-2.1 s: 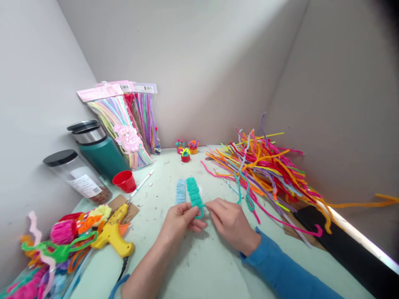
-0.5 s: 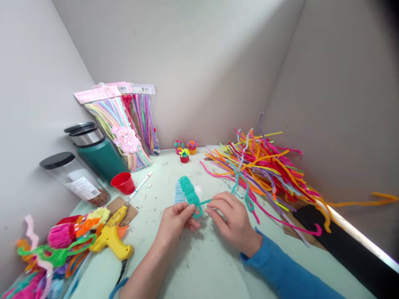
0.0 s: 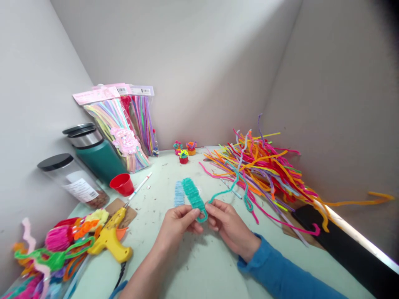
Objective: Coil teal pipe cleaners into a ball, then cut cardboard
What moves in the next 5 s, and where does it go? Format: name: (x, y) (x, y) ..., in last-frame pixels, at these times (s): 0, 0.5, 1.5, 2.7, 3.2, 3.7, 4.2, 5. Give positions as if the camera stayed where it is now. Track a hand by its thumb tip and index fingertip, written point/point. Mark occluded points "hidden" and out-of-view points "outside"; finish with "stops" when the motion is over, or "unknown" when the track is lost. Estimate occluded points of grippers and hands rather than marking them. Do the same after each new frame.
teal woven pipe cleaner piece: (194, 197) (197, 201) (197, 197) (201, 195) stops
left hand: (201, 210)/(203, 217) (201, 217)/(204, 226) (201, 210)/(201, 221) (198, 206)/(201, 215) (201, 209)/(203, 214) (203, 210)/(203, 216) (202, 214)/(207, 219) (203, 211)/(201, 214)

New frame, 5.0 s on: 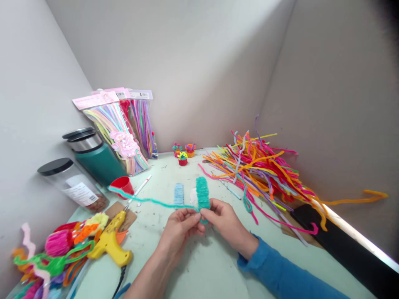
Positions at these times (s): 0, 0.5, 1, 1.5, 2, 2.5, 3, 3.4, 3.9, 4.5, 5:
teal woven pipe cleaner piece: (203, 196) (202, 196) (197, 195) (195, 197) (194, 197) (190, 200) (189, 201) (186, 199) (190, 202) stops
left hand: (202, 212)/(200, 215) (202, 209)/(203, 216) (195, 205)/(196, 213) (200, 209)/(200, 214) (200, 209)/(200, 216) (202, 212)/(201, 220) (202, 212)/(202, 218) (199, 210)/(198, 217) (203, 214)/(201, 217) stops
right hand: (202, 210)/(203, 214) (200, 210)/(203, 215) (195, 219)/(195, 212) (202, 208)/(203, 211) (203, 207)/(206, 212) (203, 206)/(206, 214) (207, 203)/(208, 214) (205, 205)/(207, 207) (207, 211)/(203, 209) (207, 214)/(199, 210) (207, 214)/(201, 213)

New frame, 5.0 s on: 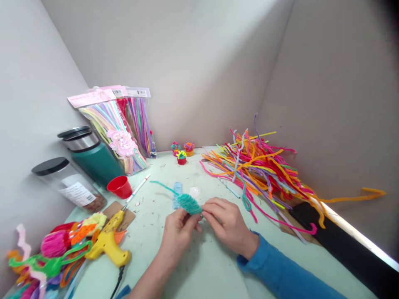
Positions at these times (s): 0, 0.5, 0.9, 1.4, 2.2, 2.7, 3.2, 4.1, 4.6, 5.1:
teal woven pipe cleaner piece: (189, 203) (192, 204) (200, 191) (199, 192) (200, 194) (203, 194) (204, 193) (195, 195) (193, 198) (190, 200)
left hand: (200, 213)/(200, 219) (204, 216)/(200, 220) (199, 210)/(196, 214) (199, 207)/(199, 209) (201, 210)/(199, 214) (201, 212)/(202, 213) (200, 209)/(200, 212) (197, 210)/(195, 212) (201, 211)/(200, 217) (202, 212)/(202, 219)
right hand: (206, 213)/(199, 212) (207, 215)/(208, 222) (210, 204)/(213, 211) (207, 206)/(211, 214) (203, 207)/(209, 215) (204, 210)/(209, 215) (202, 210)/(201, 211) (202, 211)/(203, 213) (204, 206)/(205, 212) (204, 204)/(212, 214)

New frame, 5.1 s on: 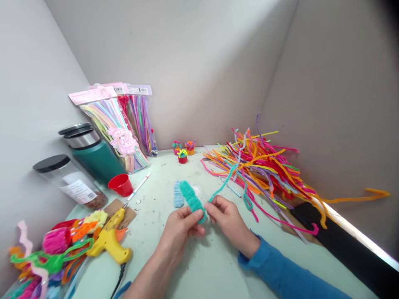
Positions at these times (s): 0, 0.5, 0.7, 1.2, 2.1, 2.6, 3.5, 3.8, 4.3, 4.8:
teal woven pipe cleaner piece: (191, 199) (190, 198) (191, 197) (189, 195) (192, 195) (204, 185) (199, 190) (197, 191) (200, 190) (205, 192)
left hand: (204, 211)/(203, 218) (203, 210)/(204, 214) (205, 212)/(206, 217) (205, 210)/(202, 217) (204, 211)/(203, 218) (202, 208)/(196, 205) (198, 205)/(200, 213) stops
right hand: (206, 203)/(214, 213) (205, 204)/(212, 217) (205, 206)/(210, 217) (207, 206)/(205, 207) (205, 209)/(202, 208) (211, 199)/(214, 208) (205, 205)/(207, 214) (205, 205)/(207, 213) (205, 206)/(209, 214) (203, 207)/(202, 210)

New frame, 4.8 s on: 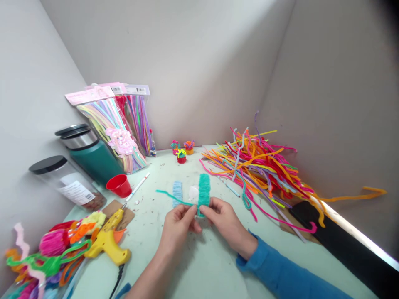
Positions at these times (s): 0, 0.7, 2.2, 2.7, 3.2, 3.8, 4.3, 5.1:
teal woven pipe cleaner piece: (204, 192) (206, 193) (200, 191) (196, 193) (188, 199) (187, 200) (187, 202) (182, 201)
left hand: (199, 206)/(198, 214) (199, 208)/(200, 216) (194, 206)/(193, 205) (199, 208)/(198, 209) (197, 205)/(195, 217) (204, 211)/(199, 224) (205, 211)/(204, 218) (201, 210)/(196, 223)
right hand: (201, 207)/(201, 210) (202, 209)/(202, 210) (200, 212)/(198, 213) (204, 203)/(205, 217) (204, 205)/(202, 212) (204, 203)/(211, 215) (204, 203)/(211, 215) (207, 208)/(202, 209)

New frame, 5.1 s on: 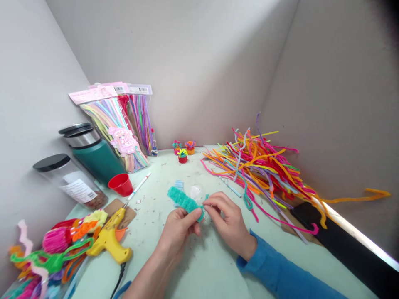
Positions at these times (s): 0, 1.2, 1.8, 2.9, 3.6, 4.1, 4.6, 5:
teal woven pipe cleaner piece: (184, 200) (181, 204) (186, 204) (205, 189) stops
left hand: (203, 209)/(198, 223) (201, 207)/(189, 229) (204, 210)/(190, 228) (200, 206)/(196, 212) (201, 207)/(197, 212) (200, 208)/(199, 211) (199, 207)/(196, 216) (200, 208)/(199, 216)
right hand: (209, 208)/(203, 208) (205, 210)/(202, 214) (203, 210)/(204, 213) (204, 204)/(207, 215) (204, 205)/(209, 215) (206, 203)/(210, 213) (204, 207)/(211, 216) (203, 209)/(207, 215)

